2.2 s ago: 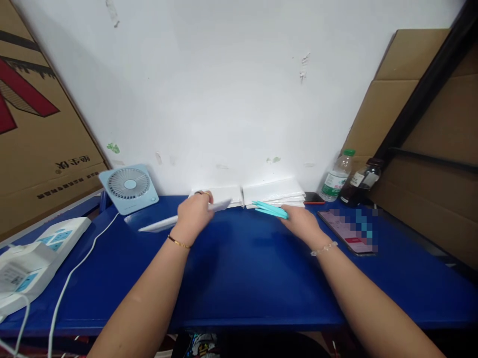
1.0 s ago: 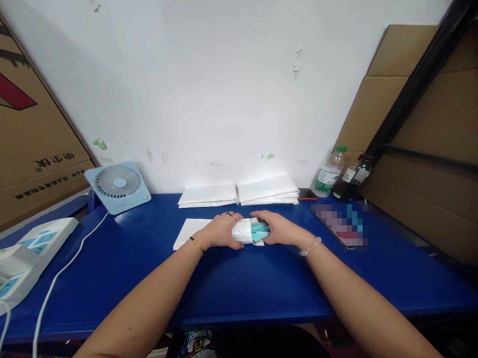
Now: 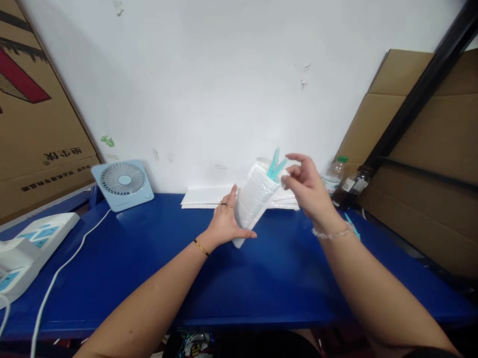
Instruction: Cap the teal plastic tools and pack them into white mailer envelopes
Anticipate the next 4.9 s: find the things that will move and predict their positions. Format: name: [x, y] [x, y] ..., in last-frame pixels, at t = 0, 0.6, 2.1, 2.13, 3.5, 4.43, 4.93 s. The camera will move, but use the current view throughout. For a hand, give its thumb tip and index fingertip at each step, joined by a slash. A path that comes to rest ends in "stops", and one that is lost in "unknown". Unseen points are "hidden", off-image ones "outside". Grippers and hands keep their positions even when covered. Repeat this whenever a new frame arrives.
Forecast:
white bubble mailer envelope: [252, 202] [252, 199] [272, 193] stops
white bubble mailer envelope: hidden hidden hidden hidden [225, 224] [199, 209] [175, 210]
left hand: [255, 237]/[234, 185] [255, 228]/[246, 195] [220, 204]/[224, 206] [220, 204]/[224, 206] [217, 224]/[234, 209] [194, 205]/[214, 199] [167, 211]/[189, 194]
right hand: [283, 179]/[286, 159] [273, 169]/[267, 152] [290, 193]/[298, 184] [291, 192]/[298, 184] [274, 210]/[274, 203] [252, 247]/[246, 225] [253, 244]/[246, 228]

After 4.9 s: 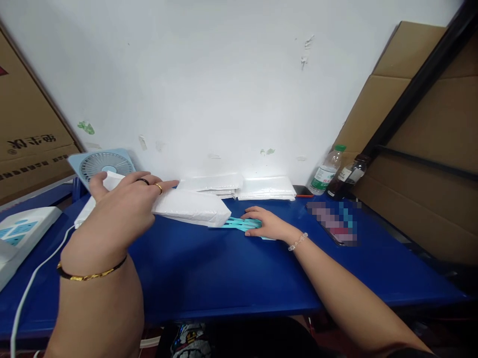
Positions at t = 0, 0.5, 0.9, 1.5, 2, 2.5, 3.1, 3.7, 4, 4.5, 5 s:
white bubble mailer envelope: [161, 203] [143, 192] [186, 211] [173, 218] stops
pile of teal plastic tools: [240, 225] [237, 226] [252, 228] [256, 226] [255, 227] [253, 233] stops
left hand: [152, 204]/[177, 186] [136, 202]/[151, 173] [190, 221]/[193, 188] [262, 237]/[264, 210] [243, 225]/[244, 212] [237, 214]/[239, 216] [235, 209]/[236, 209] [236, 211]/[235, 215] [238, 214]/[237, 211] [240, 216]/[237, 223] [237, 227]/[233, 225]
right hand: [247, 236]/[240, 220] [248, 236]/[241, 216] [293, 244]/[283, 221] [273, 222]/[260, 212] [268, 215]/[255, 212] [254, 215]/[255, 216] [265, 212]/[263, 213] [259, 213]/[260, 214] [267, 219]/[266, 218] [262, 221]/[264, 221] [258, 221]/[258, 223]

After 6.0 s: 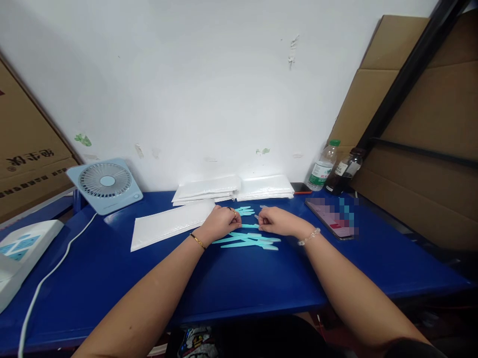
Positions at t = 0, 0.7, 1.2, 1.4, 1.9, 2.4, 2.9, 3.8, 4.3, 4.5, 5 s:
left hand: [242, 224]/[239, 228] [246, 236]/[240, 232] [238, 219]/[234, 214] [245, 234]/[242, 228] [226, 217]/[235, 212] [235, 214]/[233, 219] [249, 238]/[246, 236] [243, 236]/[242, 240] [240, 237]/[239, 240] [239, 236]/[238, 240] [244, 240]/[244, 243]
right hand: [261, 229]/[263, 228] [254, 238]/[257, 236] [269, 224]/[270, 218] [276, 243]/[275, 238] [274, 231]/[269, 231] [268, 216]/[266, 217] [258, 237]/[261, 235] [266, 238]/[266, 237] [272, 236]/[272, 237] [272, 238]/[272, 238] [266, 243]/[266, 243]

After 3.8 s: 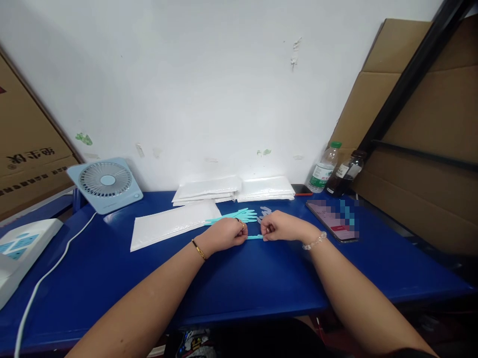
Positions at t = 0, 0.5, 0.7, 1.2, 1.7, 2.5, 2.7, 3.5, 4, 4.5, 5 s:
left hand: [243, 237]/[242, 241] [240, 238]/[239, 241] [239, 238]/[238, 241] [244, 242]/[244, 245] [227, 223]/[226, 220] [233, 214]/[231, 217] [233, 215]/[232, 217] [241, 223]/[238, 227] [226, 220]/[226, 223] [228, 214]/[226, 220] [231, 219]/[231, 224]
right hand: [266, 240]/[266, 239] [272, 238]/[272, 239] [272, 240]/[272, 240] [266, 245]/[266, 245] [278, 232]/[277, 230] [264, 210]/[266, 207] [262, 205]/[265, 207] [255, 219]/[257, 220] [263, 223]/[262, 223] [264, 212]/[260, 214] [258, 219]/[255, 219]

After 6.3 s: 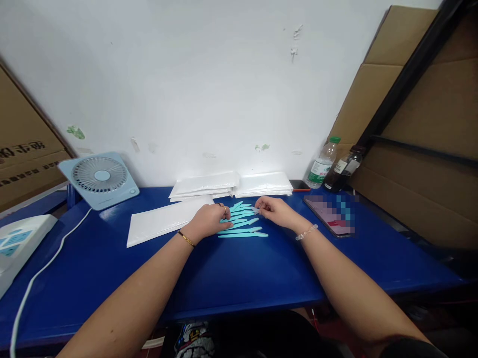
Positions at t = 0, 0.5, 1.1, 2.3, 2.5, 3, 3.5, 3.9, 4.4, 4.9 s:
right hand: [261, 211]/[258, 209] [269, 218]/[267, 217] [261, 224]/[264, 224] [261, 228]/[264, 229] [262, 228]/[264, 228] [256, 220]/[257, 221] [263, 215]/[264, 219] [260, 220]/[259, 224] [275, 220]/[271, 215] [266, 216]/[260, 217]

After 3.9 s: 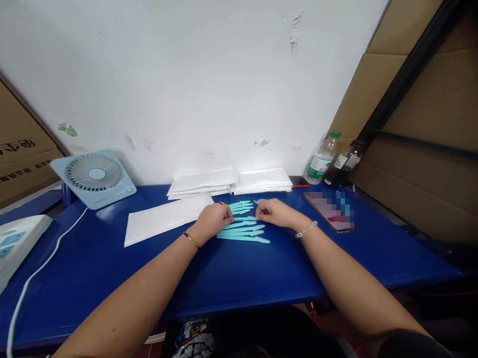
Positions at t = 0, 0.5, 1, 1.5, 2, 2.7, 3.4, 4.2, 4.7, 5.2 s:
left hand: [233, 219]/[229, 221] [228, 214]/[227, 213] [230, 213]/[225, 220] [234, 216]/[231, 221] [228, 211]/[229, 209] [233, 217]/[236, 213] [233, 214]/[236, 208] [231, 213]/[235, 213] stops
right hand: [259, 217]/[258, 221] [274, 216]/[270, 211] [265, 213]/[259, 214] [254, 216]/[252, 218] [262, 201]/[260, 203] [268, 209]/[261, 210] [273, 197]/[269, 196] [261, 209]/[260, 209] [263, 211]/[264, 211] [263, 202]/[262, 203]

